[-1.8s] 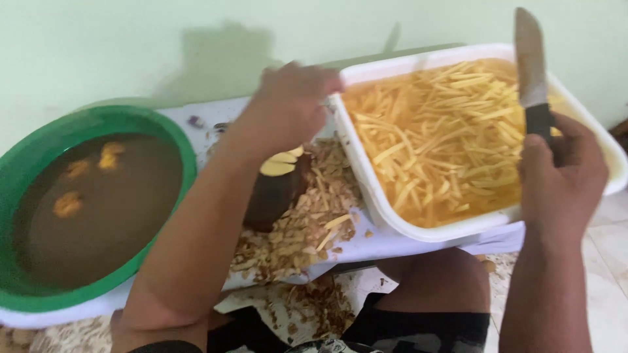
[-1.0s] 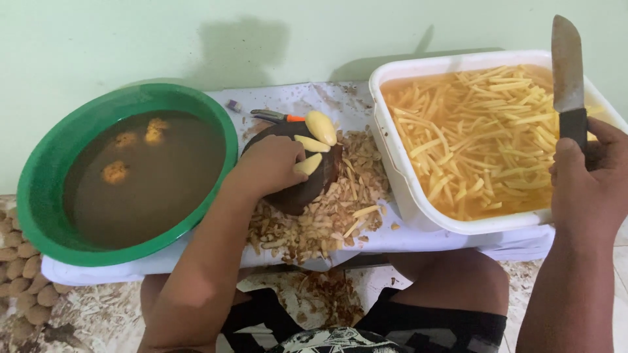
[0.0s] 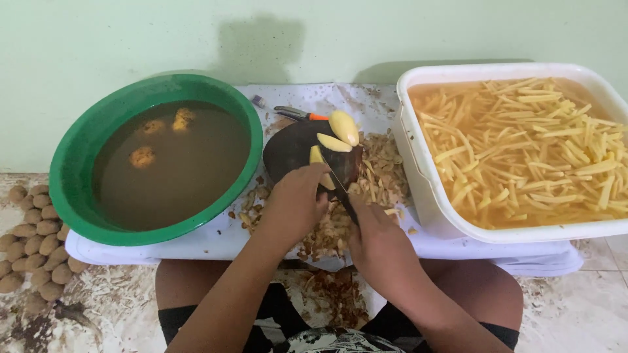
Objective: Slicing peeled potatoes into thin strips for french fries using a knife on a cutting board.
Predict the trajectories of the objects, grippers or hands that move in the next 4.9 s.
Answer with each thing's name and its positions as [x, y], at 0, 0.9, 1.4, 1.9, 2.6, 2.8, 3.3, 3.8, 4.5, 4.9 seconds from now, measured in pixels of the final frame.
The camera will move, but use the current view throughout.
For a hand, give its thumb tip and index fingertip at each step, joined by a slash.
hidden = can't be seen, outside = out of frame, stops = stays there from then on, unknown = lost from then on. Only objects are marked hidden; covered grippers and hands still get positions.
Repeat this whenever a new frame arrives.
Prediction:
black-handled kitchen knife: [336, 180] [333, 171] [331, 169] [327, 170] [330, 169] [332, 170] [328, 172] [325, 167] [328, 165] [326, 175]
left hand: [321, 198]/[325, 171] [323, 187]/[314, 163] [323, 184]/[316, 159] [323, 182]/[319, 157] [324, 181]/[313, 163] [323, 181]/[311, 162] [318, 181]/[313, 158] [315, 179]/[311, 161] stops
right hand: [356, 234]/[353, 196] [355, 232]/[356, 191] [352, 233]/[350, 192] [349, 230]/[344, 190] [353, 225]/[352, 186] [354, 230]/[355, 190] [351, 234]/[348, 191] [344, 224]/[342, 188] [350, 221]/[351, 184] [350, 235]/[349, 194]

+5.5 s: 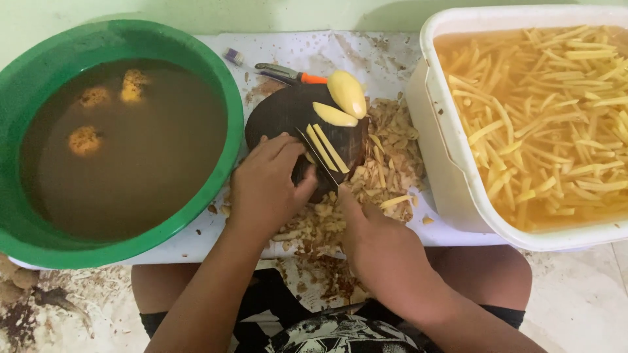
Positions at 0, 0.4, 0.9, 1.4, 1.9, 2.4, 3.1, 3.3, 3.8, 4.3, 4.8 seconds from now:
black-handled kitchen knife: [322, 163] [315, 154] [340, 158] [334, 159] [337, 154] [340, 136] [343, 155] [343, 156] [336, 141] [340, 141] [341, 180]
left hand: [309, 171]/[301, 150] [307, 172]/[299, 157] [317, 175]/[311, 142] [317, 173]/[311, 141] [318, 169]/[316, 141] [323, 175]/[312, 142] [325, 177]/[323, 142] [326, 177]/[322, 142] [325, 178]/[319, 144] [316, 183]/[302, 145] [323, 186]/[307, 131]
right hand: [350, 237]/[350, 185] [346, 211]/[340, 166] [368, 221]/[367, 174] [360, 221]/[361, 178] [363, 205]/[359, 167] [366, 188]/[367, 151] [374, 209]/[366, 170] [374, 212]/[369, 173] [367, 190]/[362, 152] [379, 199]/[372, 156] [375, 219]/[356, 185]

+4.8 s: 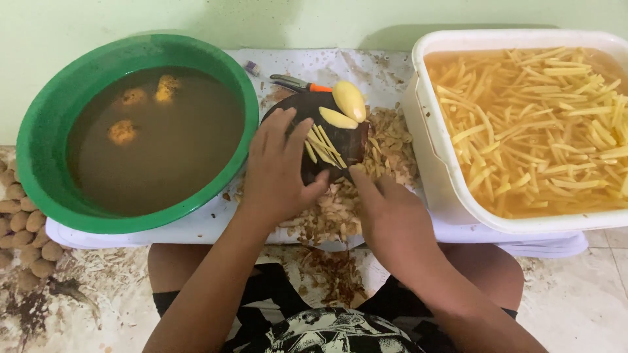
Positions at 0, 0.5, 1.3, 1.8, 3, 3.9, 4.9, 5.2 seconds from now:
black-handled kitchen knife: [339, 165] [359, 154] [348, 168] [348, 166] [573, 147] [369, 162] [332, 166] [332, 165]
narrow peeled potato slice: [338, 119] [338, 119] [338, 119] [338, 119] [338, 119] [319, 156] stops
left hand: [323, 173]/[310, 122] [318, 170]/[311, 144] [314, 157]/[309, 143] [328, 154]/[329, 124] [357, 95]/[357, 93] [306, 148]/[316, 129] [316, 168]/[311, 146] [316, 168]/[313, 145]
right hand: [368, 200]/[351, 169] [387, 197]/[384, 170] [372, 204]/[369, 183] [383, 205]/[371, 182] [590, 226]/[606, 185] [394, 226]/[396, 185] [362, 228]/[359, 188] [365, 233]/[360, 190]

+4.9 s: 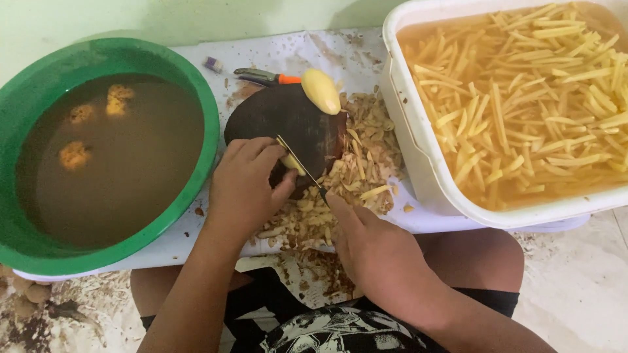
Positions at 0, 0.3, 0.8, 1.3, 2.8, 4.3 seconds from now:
black-handled kitchen knife: [305, 172] [306, 171] [297, 159] [302, 166] [324, 159] [297, 145]
narrow peeled potato slice: [291, 161] [292, 162] [292, 157] [291, 158] [301, 150] [293, 150]
left hand: [289, 174]/[281, 151] [290, 174]/[283, 150] [290, 173]/[287, 148] [289, 173]/[282, 152] [294, 177]/[299, 147] [290, 173]/[288, 146]
right hand: [343, 237]/[337, 193] [348, 242]/[339, 196] [337, 228]/[327, 183] [339, 230]/[334, 191] [354, 217]/[351, 176] [348, 207]/[319, 165]

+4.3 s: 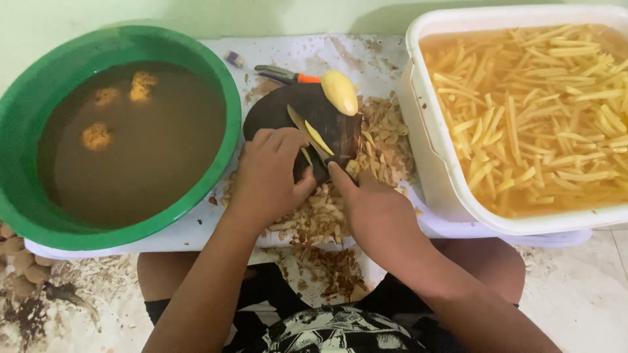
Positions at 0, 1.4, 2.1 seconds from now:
black-handled kitchen knife: [314, 142] [342, 148] [334, 139]
left hand: [306, 170]/[306, 143] [319, 166]/[322, 132] [318, 169]/[322, 131]
right hand: [361, 206]/[334, 163] [370, 200]/[366, 179] [361, 194]/[357, 163]

